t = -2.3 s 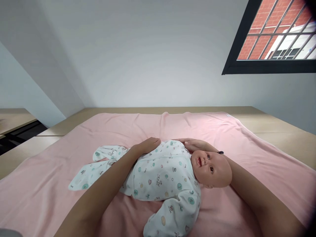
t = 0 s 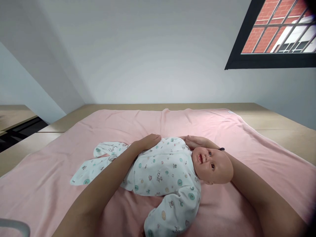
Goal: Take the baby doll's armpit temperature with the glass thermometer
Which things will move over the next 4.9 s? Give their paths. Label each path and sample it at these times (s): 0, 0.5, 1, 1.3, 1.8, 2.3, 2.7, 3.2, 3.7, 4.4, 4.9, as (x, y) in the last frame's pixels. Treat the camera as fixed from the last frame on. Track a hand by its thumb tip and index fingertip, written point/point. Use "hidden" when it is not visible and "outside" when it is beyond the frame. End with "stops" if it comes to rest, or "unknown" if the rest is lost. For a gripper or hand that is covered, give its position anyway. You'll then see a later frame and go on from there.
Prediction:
right hand: (189, 145)/(185, 153) (189, 142)/(187, 154) (187, 141)/(185, 151) (186, 140)/(181, 148) (190, 144)/(181, 143) (189, 141)/(184, 143) (189, 143)/(183, 146) (188, 143)/(186, 151) (189, 144)/(184, 147) (188, 143)/(181, 144) (189, 144)/(182, 143)

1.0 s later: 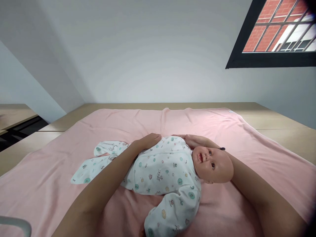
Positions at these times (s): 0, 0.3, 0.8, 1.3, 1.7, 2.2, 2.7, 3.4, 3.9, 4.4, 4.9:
right hand: (187, 140)/(186, 150) (186, 139)/(181, 148) (190, 144)/(181, 143) (189, 141)/(184, 143) (190, 142)/(183, 146) (189, 142)/(186, 150) (190, 144)/(184, 146) (188, 143)/(181, 143) (189, 144)/(182, 143) (190, 142)/(183, 143) (189, 139)/(182, 149)

